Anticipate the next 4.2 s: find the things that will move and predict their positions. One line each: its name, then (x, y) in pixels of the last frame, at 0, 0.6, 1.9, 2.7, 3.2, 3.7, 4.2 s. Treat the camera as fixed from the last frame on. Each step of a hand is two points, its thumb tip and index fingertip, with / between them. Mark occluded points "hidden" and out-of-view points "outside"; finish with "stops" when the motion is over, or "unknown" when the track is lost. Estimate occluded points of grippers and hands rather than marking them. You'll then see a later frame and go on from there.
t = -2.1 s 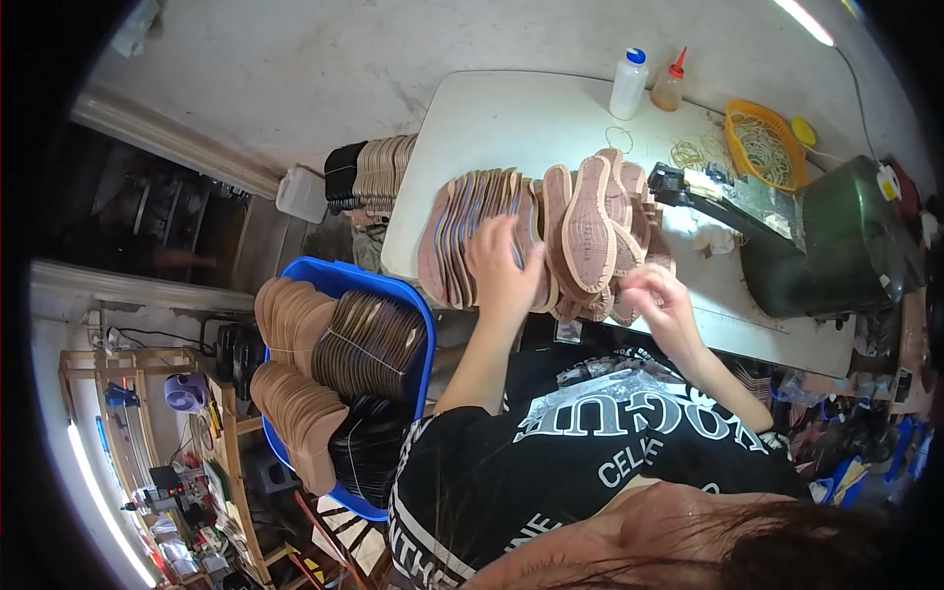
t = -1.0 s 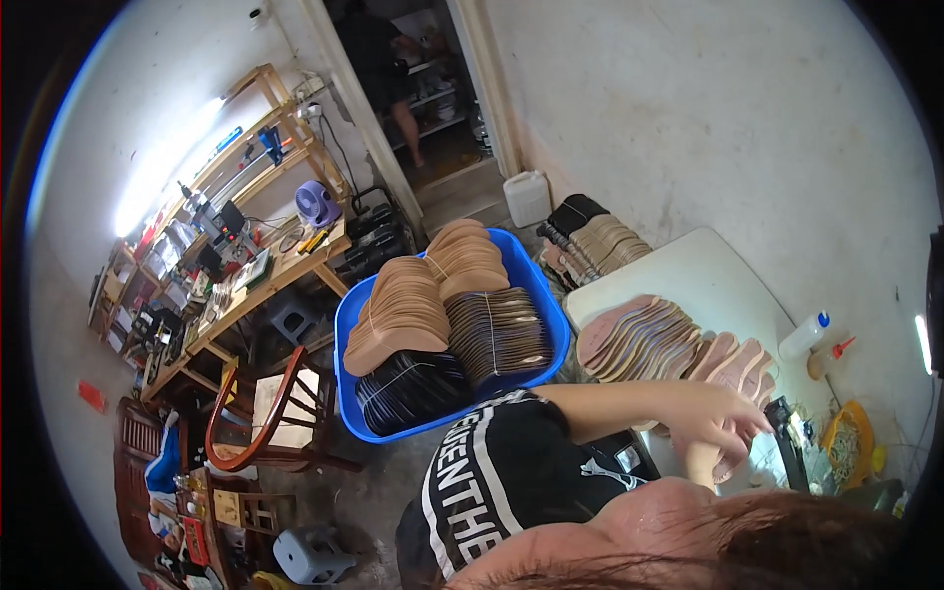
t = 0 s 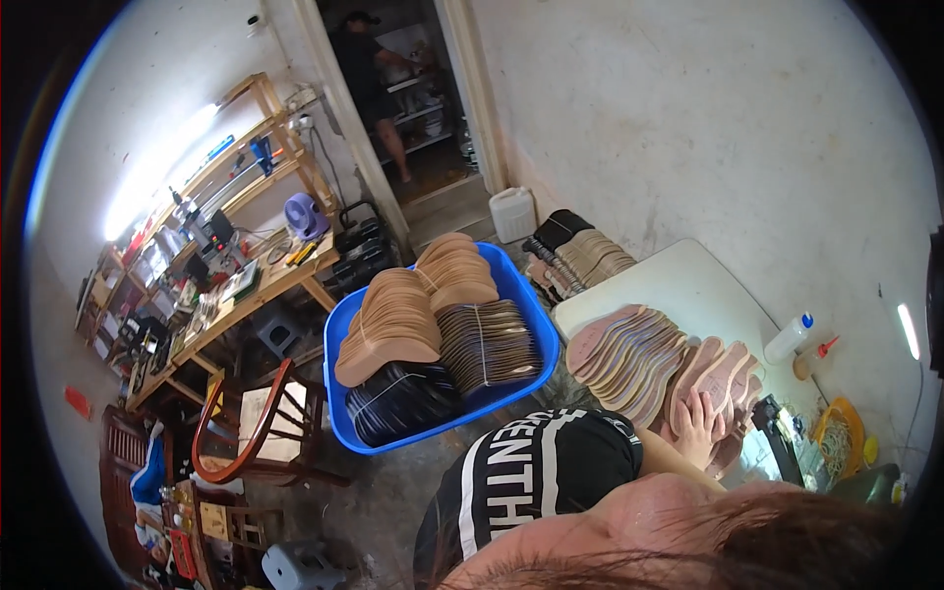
pink insole with beige edging: hidden hidden hidden (659, 293) (715, 380) (698, 393) (740, 424)
left hand: (762, 520)/(807, 510) (768, 516)/(808, 505) (656, 417)/(660, 378) (653, 301)/(645, 307) (685, 418)/(674, 416) (726, 405)/(737, 398) (750, 419)/(759, 399)
right hand: (668, 427)/(682, 403) (669, 429)/(682, 404) (665, 432)/(678, 406) (661, 434)/(669, 417) (647, 454)/(680, 408) (714, 419)/(698, 411) (744, 437)/(730, 446)

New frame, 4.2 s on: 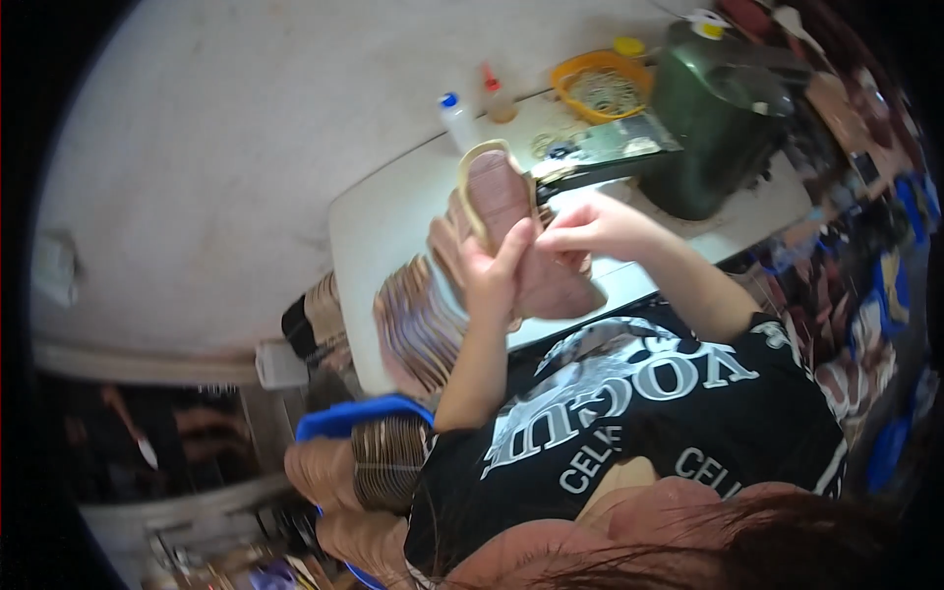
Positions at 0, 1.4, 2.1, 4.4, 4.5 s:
pink insole with beige edging: (524, 243) (542, 191) (519, 185) (541, 190) (539, 190)
left hand: (522, 231)/(504, 207) (526, 150)/(526, 161) (538, 185)/(528, 175) (514, 157)/(496, 180) (513, 153)/(493, 176)
right hand: (541, 245)/(546, 261) (566, 237)/(551, 251) (550, 188)/(528, 206) (559, 217)/(547, 239) (557, 211)/(545, 233)

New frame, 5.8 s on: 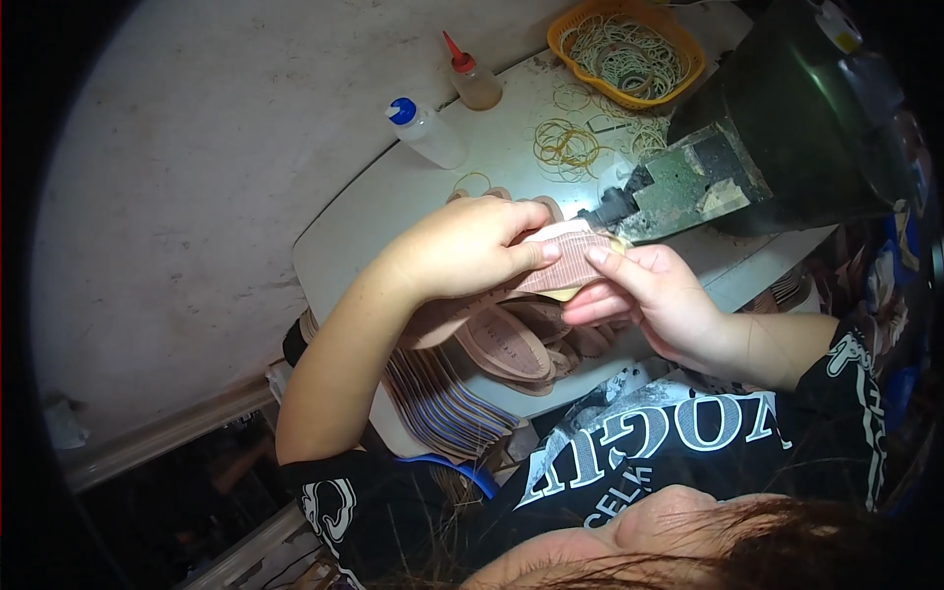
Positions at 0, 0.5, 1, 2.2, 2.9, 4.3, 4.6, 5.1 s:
pink insole with beige edging: (513, 277) (531, 325) (620, 309) (527, 356) (584, 420) (534, 387) (477, 311) (492, 325)
left hand: (558, 256)/(535, 245) (558, 249)/(541, 269) (574, 232)/(554, 283) (471, 345)/(428, 335) (578, 449)/(517, 469) (417, 385)/(433, 391) (482, 358)/(473, 366) (490, 434)/(459, 404)
right hand: (598, 251)/(571, 283) (590, 248)/(571, 262) (627, 324)/(614, 325) (559, 374)/(542, 357) (585, 377)/(600, 394) (543, 365)/(578, 393) (506, 319)/(488, 300) (503, 398)/(506, 377)

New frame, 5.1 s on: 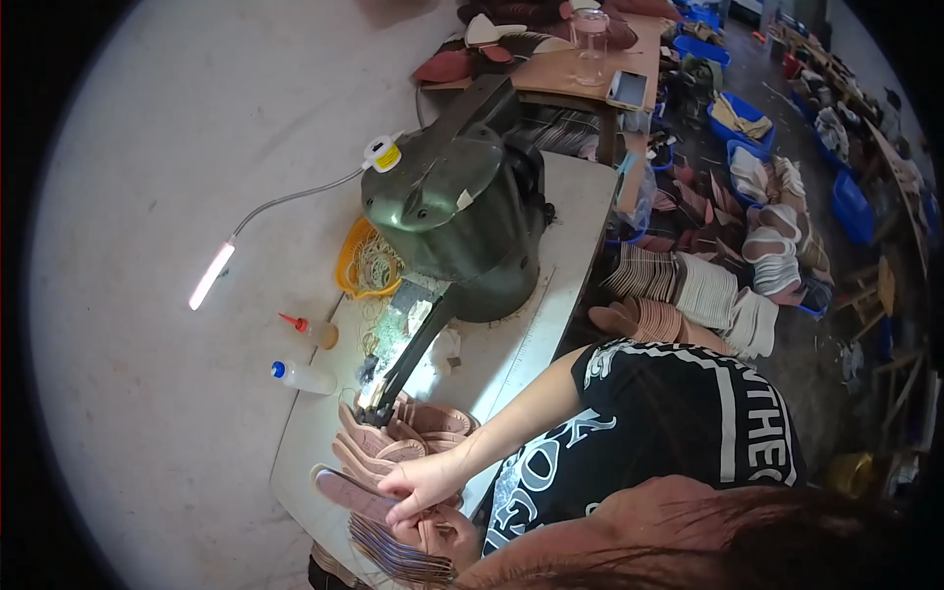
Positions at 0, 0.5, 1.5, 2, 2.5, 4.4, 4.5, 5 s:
pink insole with beige edging: (369, 501) (406, 485) (430, 471) (413, 443) (388, 414) (374, 453) (388, 458) (410, 425)
left hand: (397, 547)/(377, 538) (382, 479)/(363, 473) (402, 466)/(395, 452) (405, 420)/(376, 417) (350, 385)/(346, 401) (367, 417)/(362, 433) (369, 414)/(377, 432) (371, 407)/(382, 435)
right hand: (395, 521)/(403, 512) (448, 483)/(450, 468) (455, 482)/(449, 490) (429, 447)/(430, 449) (420, 431)/(415, 431) (370, 402)/(380, 420) (366, 399)/(375, 418) (395, 413)/(408, 424)

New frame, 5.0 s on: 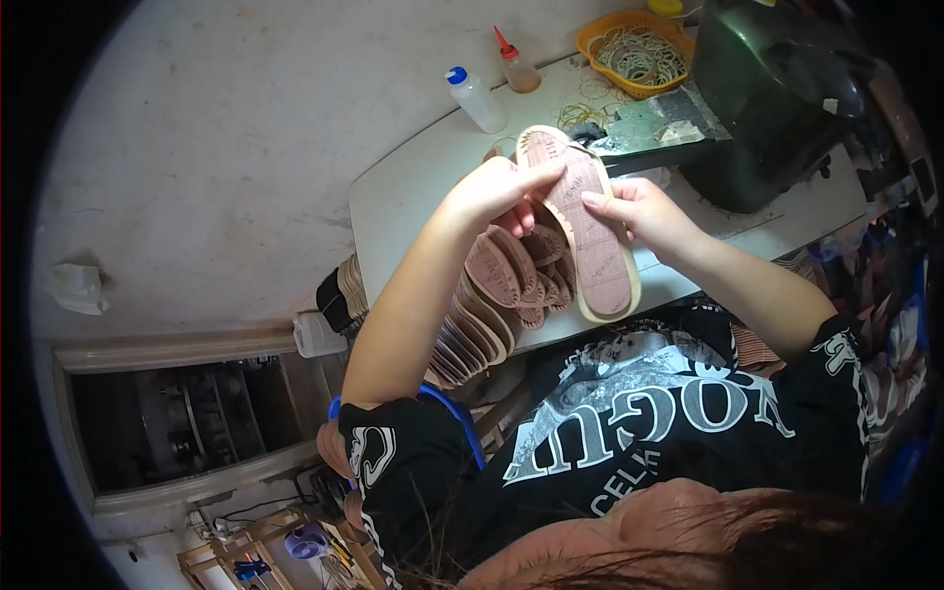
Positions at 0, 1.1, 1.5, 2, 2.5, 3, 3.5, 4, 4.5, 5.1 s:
pink insole with beige edging: (584, 221) (551, 162) (550, 165) (509, 198) (566, 248) (590, 199) (525, 219) (489, 240) (480, 242) (480, 242)
pink insole with beige edging: hidden hidden hidden hidden hidden hidden hidden (476, 278) (458, 304) (540, 262)
left hand: (561, 172)/(542, 206) (525, 128)/(498, 99) (550, 169)/(543, 157) (551, 178)/(537, 189) (565, 170)/(556, 198) (557, 148)/(532, 184) (488, 167)/(498, 189) (504, 301)/(488, 316) (451, 325)/(451, 333) (537, 269)/(505, 254)
right hand: (584, 198)/(581, 218) (571, 189)/(557, 215) (579, 171)/(557, 206) (579, 165)/(560, 203) (572, 162)/(563, 188) (628, 206)/(618, 227) (565, 275)/(565, 270) (524, 259)/(519, 202) (576, 268)/(557, 262) (588, 274)/(575, 263)

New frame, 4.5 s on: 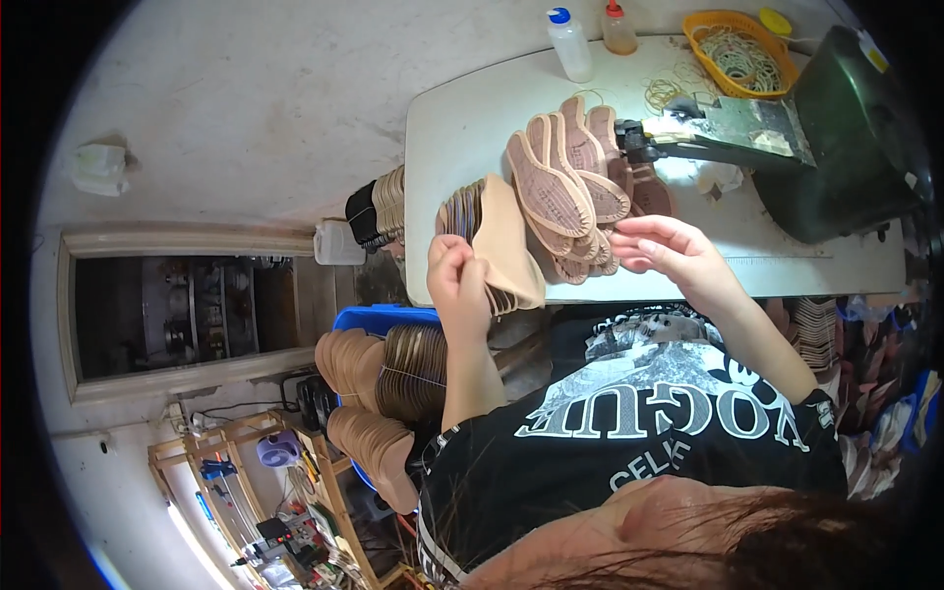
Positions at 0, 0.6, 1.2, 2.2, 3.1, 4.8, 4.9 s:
pink insole with beige edging: (504, 245) (613, 224) (632, 225) (624, 168) (632, 143) (598, 207) (617, 213)
left hand: (492, 265)/(490, 273) (611, 231)/(581, 205) (625, 193)/(627, 176) (617, 119)/(600, 106) (642, 102)/(621, 64) (620, 153)/(601, 178) (629, 150)/(613, 186)
right hand: (642, 242)/(621, 229) (658, 253)/(646, 237) (671, 219)/(648, 221) (658, 233)/(639, 224) (648, 172)/(623, 170) (655, 143)/(630, 161) (652, 162)/(635, 178)

